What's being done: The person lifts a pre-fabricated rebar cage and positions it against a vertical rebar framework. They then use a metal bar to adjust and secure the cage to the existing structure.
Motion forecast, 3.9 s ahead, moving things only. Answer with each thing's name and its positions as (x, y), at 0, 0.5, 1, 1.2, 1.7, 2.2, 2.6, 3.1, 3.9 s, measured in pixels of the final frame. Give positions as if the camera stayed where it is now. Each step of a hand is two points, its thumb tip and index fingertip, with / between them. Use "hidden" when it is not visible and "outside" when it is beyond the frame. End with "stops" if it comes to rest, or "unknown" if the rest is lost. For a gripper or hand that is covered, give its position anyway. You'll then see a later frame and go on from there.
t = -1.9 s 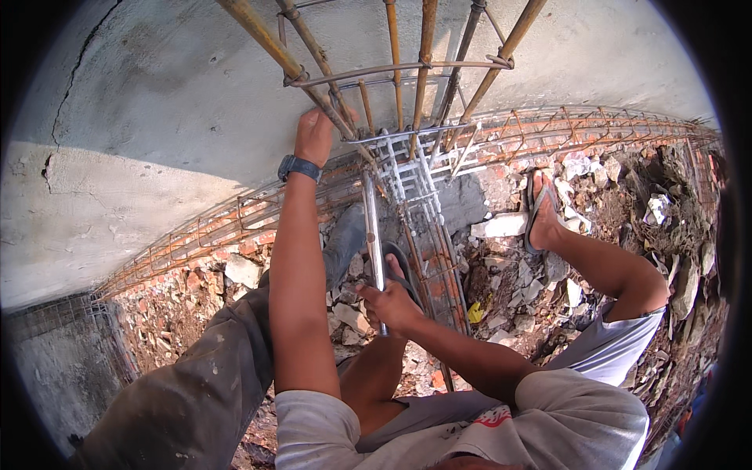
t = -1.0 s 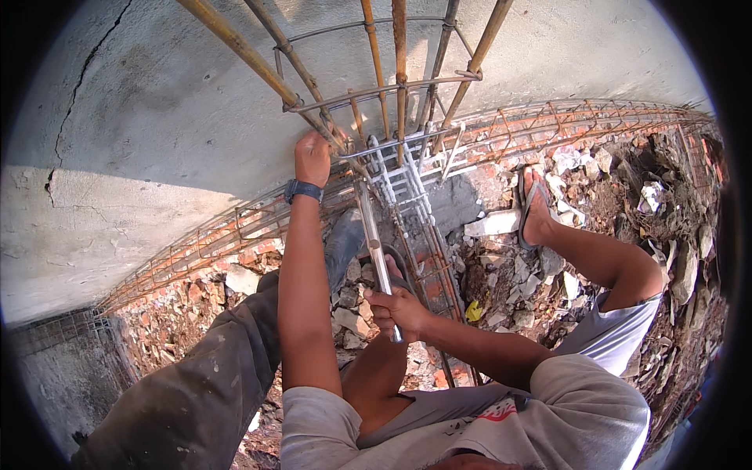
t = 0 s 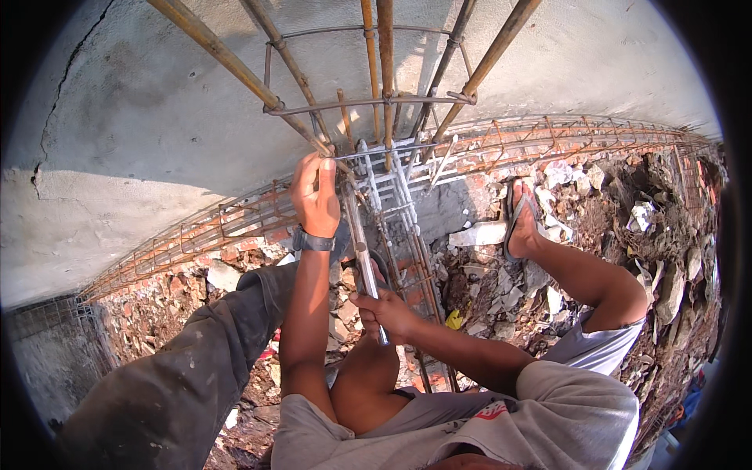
steel rebar bending bar: (362, 253) (362, 250) (359, 247) (358, 249) (350, 251) (336, 252) (350, 247) (343, 246) (360, 273)
left hand: (328, 162)/(328, 157) (330, 161)/(330, 153) (363, 161)/(347, 152) (364, 162)/(347, 158) (362, 163)/(344, 161) (364, 165)/(344, 162) (340, 158)/(340, 156) (330, 157)/(338, 157) (341, 157)/(326, 154)
right hand: (351, 297)/(367, 308) (353, 298)/(366, 305) (351, 299)/(364, 305) (348, 301)/(359, 305) (339, 296)/(347, 308) (321, 267)/(324, 274) (338, 267)/(348, 271) (333, 255)/(338, 265) (357, 292)/(367, 284)

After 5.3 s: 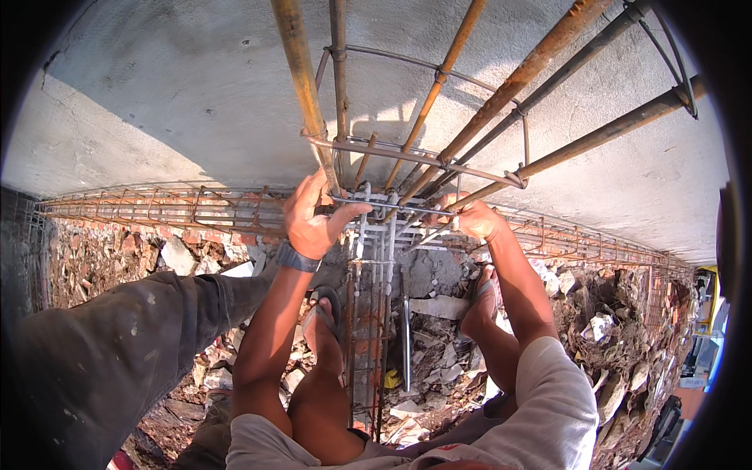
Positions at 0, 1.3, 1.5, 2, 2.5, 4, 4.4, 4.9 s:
steel rebar bending bar: (407, 329) (407, 329) (407, 329) (407, 329) (407, 329) (520, 259) (519, 241) (517, 220)
left hand: (360, 206)/(329, 158) (357, 200)/(329, 159) (362, 199)/(332, 156) (368, 204)/(346, 177) (369, 204)/(346, 193) stops
right hand: (451, 226)/(436, 214) (435, 222)/(432, 218) (441, 220)/(435, 213) (439, 215)/(437, 218) (427, 250)/(434, 240) (529, 298)/(537, 291) (530, 273)/(543, 264) (549, 250)/(549, 227)

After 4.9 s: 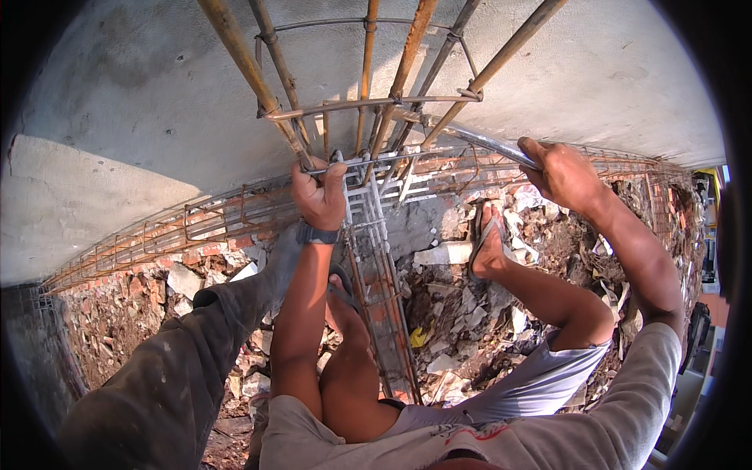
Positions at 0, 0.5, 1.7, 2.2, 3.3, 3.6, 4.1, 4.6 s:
steel rebar bending bar: (489, 145) (488, 138) (482, 142) (478, 155) (531, 243) (400, 268) (349, 214) (348, 213)
left hand: (340, 166)/(322, 169) (347, 163)/(326, 169) (331, 191)/(326, 169) stops
right hand: (533, 171)/(528, 148) (535, 160)/(530, 142) (530, 163)/(523, 144) (522, 177)/(519, 157) (535, 306)/(542, 295) (427, 306)/(421, 310) (365, 260)/(371, 258) (362, 254)/(369, 253)

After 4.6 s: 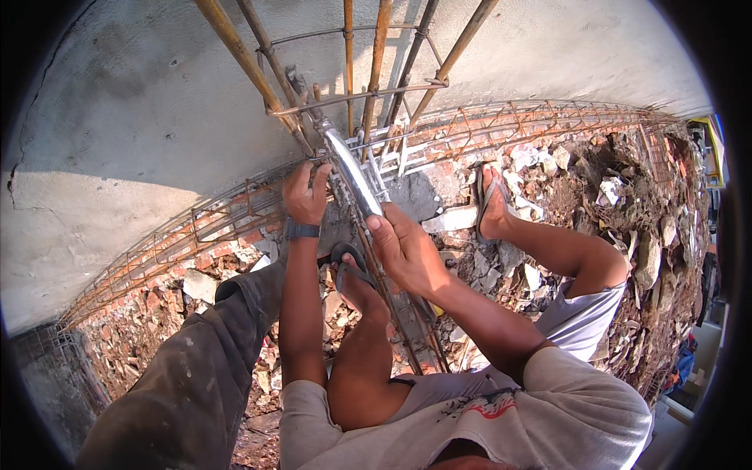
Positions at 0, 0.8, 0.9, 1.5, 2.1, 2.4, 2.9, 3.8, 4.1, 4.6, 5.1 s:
steel rebar bending bar: (353, 176) (372, 195) (379, 190) (365, 158) (371, 148) (372, 147) (372, 146) (390, 266) (352, 277) (315, 254) (316, 246)
left hand: (329, 165)/(318, 164) (329, 176)/(320, 170) (332, 174)/(322, 169) (330, 166)/(318, 160) (335, 170)/(325, 161) (335, 169)/(325, 161) (335, 169)/(325, 160) (302, 170)/(300, 159) (290, 187)/(279, 171) (297, 213)/(281, 189) (299, 264)/(280, 241)
right hand: (371, 220)/(377, 220) (394, 248)/(394, 263) (396, 246)/(395, 260) (397, 182)/(410, 182) (396, 185)/(410, 186) (398, 182)/(411, 184) (394, 181)/(409, 186) (406, 305)/(410, 298) (354, 305)/(358, 297) (303, 262)/(309, 261) (301, 276)/(309, 272)

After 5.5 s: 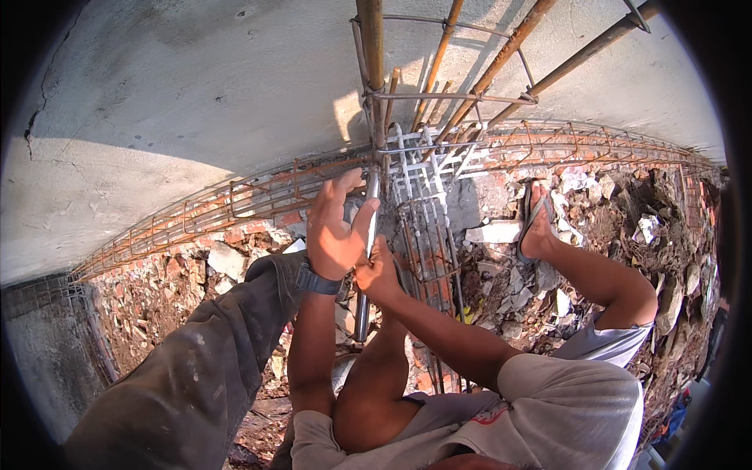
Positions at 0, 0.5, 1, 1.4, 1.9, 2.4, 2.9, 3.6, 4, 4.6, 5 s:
steel rebar bending bar: (369, 235) (383, 238) (394, 239) (408, 232) (392, 240) (374, 239) (398, 242) (392, 246) (384, 242) (395, 237) (424, 292)
left hand: (372, 202)/(355, 173) (387, 162)/(379, 148) (390, 160)/(383, 150) (392, 159)/(379, 152) (391, 161)/(382, 151) (389, 160)/(378, 151) (391, 159)/(380, 148) (386, 161)/(373, 152) (389, 159)/(368, 164) (398, 160)/(377, 159) (398, 161)/(374, 164)
right hand: (368, 240)/(358, 245) (371, 253)/(372, 256) (400, 267)/(394, 297) (419, 256)/(418, 289) (403, 260)/(392, 293) (365, 269)/(368, 283) (392, 287)/(396, 293) (383, 281)/(388, 282) (369, 277)/(373, 282) (392, 292)/(403, 285) (441, 338)/(447, 320)

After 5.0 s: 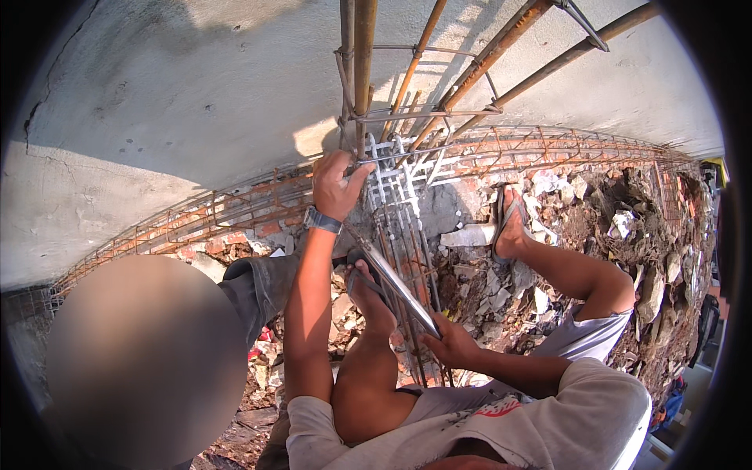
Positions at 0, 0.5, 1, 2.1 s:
steel rebar bending bar: (403, 294) (443, 193) (429, 190) (424, 206)
right hand: (422, 337)/(427, 320) (469, 259)/(463, 241) (460, 239)/(456, 225) (427, 236)/(431, 241)

